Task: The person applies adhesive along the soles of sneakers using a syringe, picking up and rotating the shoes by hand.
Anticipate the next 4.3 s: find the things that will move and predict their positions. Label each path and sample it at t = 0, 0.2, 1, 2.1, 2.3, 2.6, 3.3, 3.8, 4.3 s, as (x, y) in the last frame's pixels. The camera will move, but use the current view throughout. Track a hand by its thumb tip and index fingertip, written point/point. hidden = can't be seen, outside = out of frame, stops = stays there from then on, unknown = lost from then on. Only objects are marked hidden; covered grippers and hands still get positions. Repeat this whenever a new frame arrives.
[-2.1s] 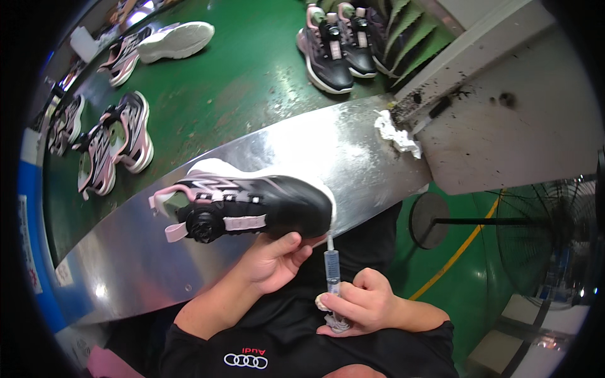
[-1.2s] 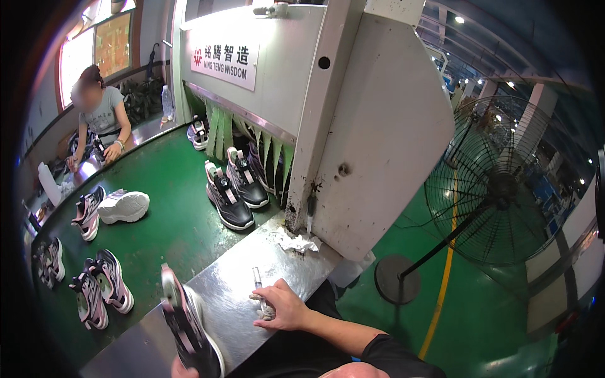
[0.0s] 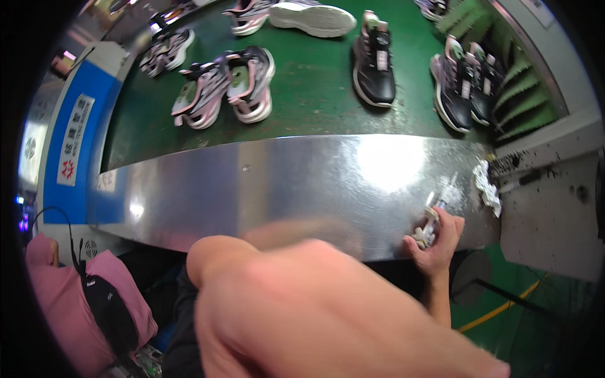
clear adhesive syringe: (436, 213) (442, 213) (424, 205) (443, 209) (441, 211) (441, 211) (444, 212) (447, 221) (454, 241)
black and pink sneaker: (251, 85) (251, 85) (242, 82) (310, 148) (299, 148) (300, 156) (268, 173) (282, 166) (322, 175)
left hand: outside (285, 175)/(316, 180) (259, 81)/(247, 65) (267, 110)/(266, 93) (301, 84)/(305, 94) (311, 94)/(311, 90) (222, 121)/(248, 112) (238, 112)/(264, 110) (290, 127)/(304, 114)
right hand: (405, 236)/(435, 209) (407, 236)/(437, 211) (391, 228)/(422, 201) (417, 225)/(443, 202) (416, 226)/(443, 202) (413, 231)/(440, 207) (416, 230)/(444, 206) (420, 245)/(448, 217) (437, 259)/(454, 225)

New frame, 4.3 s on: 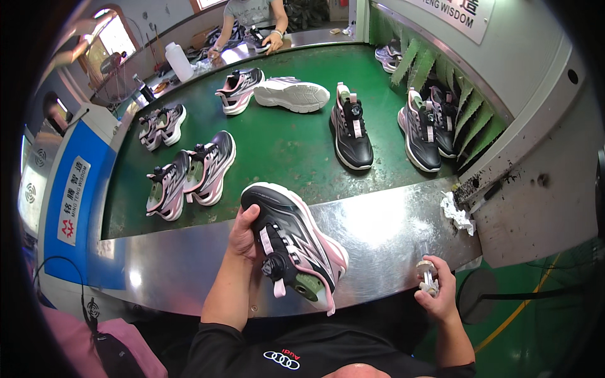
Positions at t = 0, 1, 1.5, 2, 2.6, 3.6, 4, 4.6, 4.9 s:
clear adhesive syringe: (427, 274) (330, 268) (330, 268) (347, 263) (349, 277) (363, 299) (360, 298) (343, 291) (340, 294)
black and pink sneaker: (295, 244) (314, 272) (312, 274) (294, 264) (280, 258) (278, 256) (270, 257) (257, 263) (259, 273)
left hand: (259, 207)/(270, 193) (284, 271)/(282, 229) (279, 272)/(279, 230) (258, 248)/(260, 208) (241, 227)/(258, 200) (234, 207)/(257, 195) (228, 207)/(250, 200) (208, 259)/(215, 252) (211, 281)/(216, 274)
right hand: (413, 294)/(425, 259) (430, 311)/(345, 266) (431, 308)/(345, 266) (420, 306)/(357, 260) (407, 318)/(355, 275) (412, 341)/(367, 302) (402, 342)/(363, 301) (362, 344)/(342, 296) unknown

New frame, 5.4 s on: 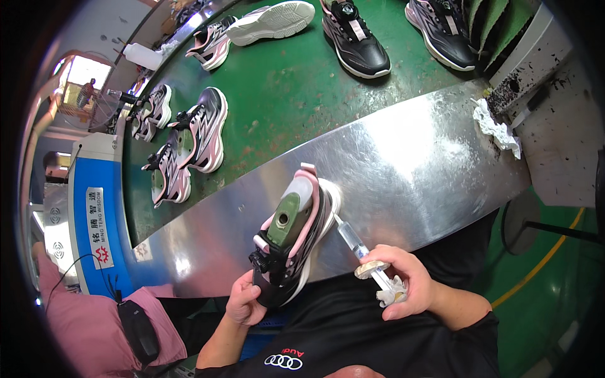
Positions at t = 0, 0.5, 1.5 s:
clear adhesive syringe: (362, 252) (360, 271) (438, 321)
black and pink sneaker: (294, 238) (304, 236) (332, 221)
left hand: (257, 289)/(272, 268) (303, 307)/(321, 263) (378, 265)/(390, 247)
right hand: (380, 322)/(363, 261) (384, 341)/(361, 274) outside/(429, 337)

